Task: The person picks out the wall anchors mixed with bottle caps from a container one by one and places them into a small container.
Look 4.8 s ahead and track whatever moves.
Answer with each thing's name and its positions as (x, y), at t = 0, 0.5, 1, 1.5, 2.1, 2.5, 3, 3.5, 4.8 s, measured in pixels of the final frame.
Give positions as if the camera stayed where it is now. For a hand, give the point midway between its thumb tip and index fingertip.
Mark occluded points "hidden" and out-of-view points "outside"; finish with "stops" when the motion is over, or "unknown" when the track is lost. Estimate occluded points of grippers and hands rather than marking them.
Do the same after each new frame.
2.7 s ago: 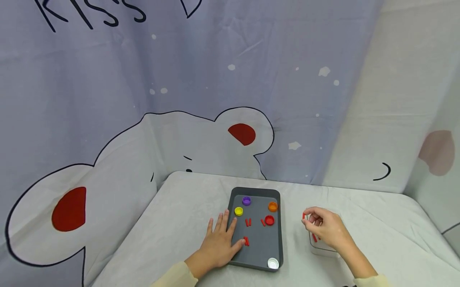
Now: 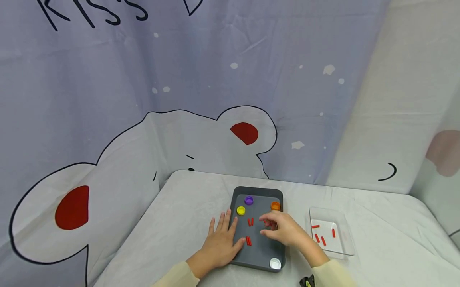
red wall anchor: (249, 240) (249, 240) (249, 240) (250, 240) (252, 235) (261, 226) (284, 221) (309, 220) hidden
right hand: (257, 225) (248, 238) (246, 240) (245, 239) (249, 235) (257, 227) (280, 223) (305, 222) (301, 219)

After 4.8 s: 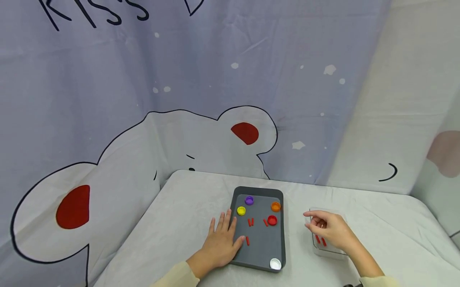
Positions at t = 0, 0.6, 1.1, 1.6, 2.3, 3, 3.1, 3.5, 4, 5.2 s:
red wall anchor: (248, 241) (248, 241) (248, 241) (248, 241) (248, 241) (248, 241) (248, 241) (248, 241) (250, 240) (300, 229)
right hand: (301, 219) (273, 223) (258, 229) (249, 235) (245, 240) (245, 241) (245, 241) (243, 242) (245, 240) (295, 229)

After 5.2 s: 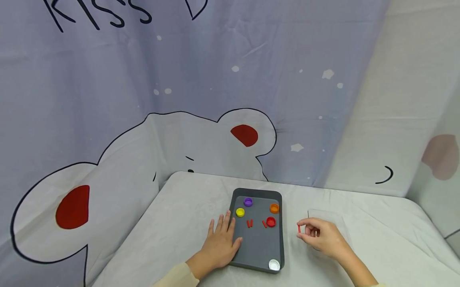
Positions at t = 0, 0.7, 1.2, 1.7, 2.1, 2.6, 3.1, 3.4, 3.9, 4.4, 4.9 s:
red wall anchor: (299, 229) (330, 230) (325, 237) stops
right hand: (294, 230) (324, 231) (330, 231) (309, 225) (289, 224) (275, 220) (262, 219) (257, 218) (249, 220) stops

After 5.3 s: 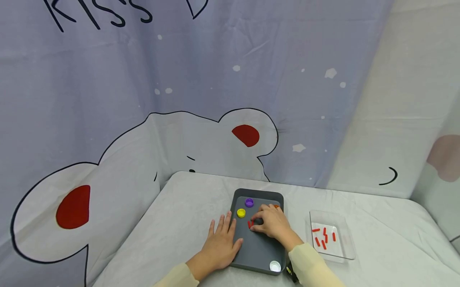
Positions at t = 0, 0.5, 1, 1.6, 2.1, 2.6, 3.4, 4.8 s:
red wall anchor: (252, 224) (255, 219) (267, 216) (300, 218) (323, 224) (336, 235) (331, 246) (331, 246)
right hand: (248, 223) (252, 220) (264, 216) (296, 217) (318, 225) (332, 235) (330, 232) (261, 218)

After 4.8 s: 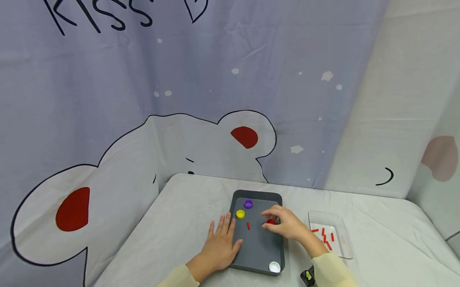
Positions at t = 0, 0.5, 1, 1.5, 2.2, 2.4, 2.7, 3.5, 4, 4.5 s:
red wall anchor: (249, 226) (249, 226) (249, 226) (248, 226) (249, 224) (251, 221) (263, 217) (308, 219) (332, 227) (335, 249)
right hand: (260, 219) (250, 222) (245, 225) (245, 225) (246, 224) (248, 221) (259, 218) (303, 219) (328, 227) (332, 230)

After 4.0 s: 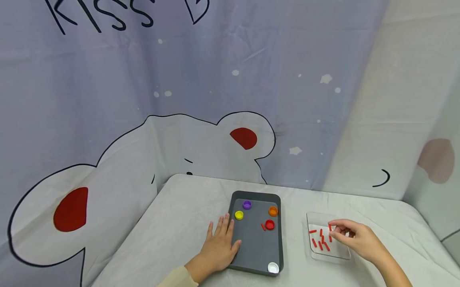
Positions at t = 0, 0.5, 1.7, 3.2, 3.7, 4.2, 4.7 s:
red wall anchor: (330, 227) (333, 249) stops
red wall anchor: (263, 227) (263, 227) (263, 227) (263, 227) (263, 226) (264, 224) (269, 216)
right hand: (326, 228) (331, 231) (273, 219) (259, 227) (260, 226) (261, 222) (266, 217)

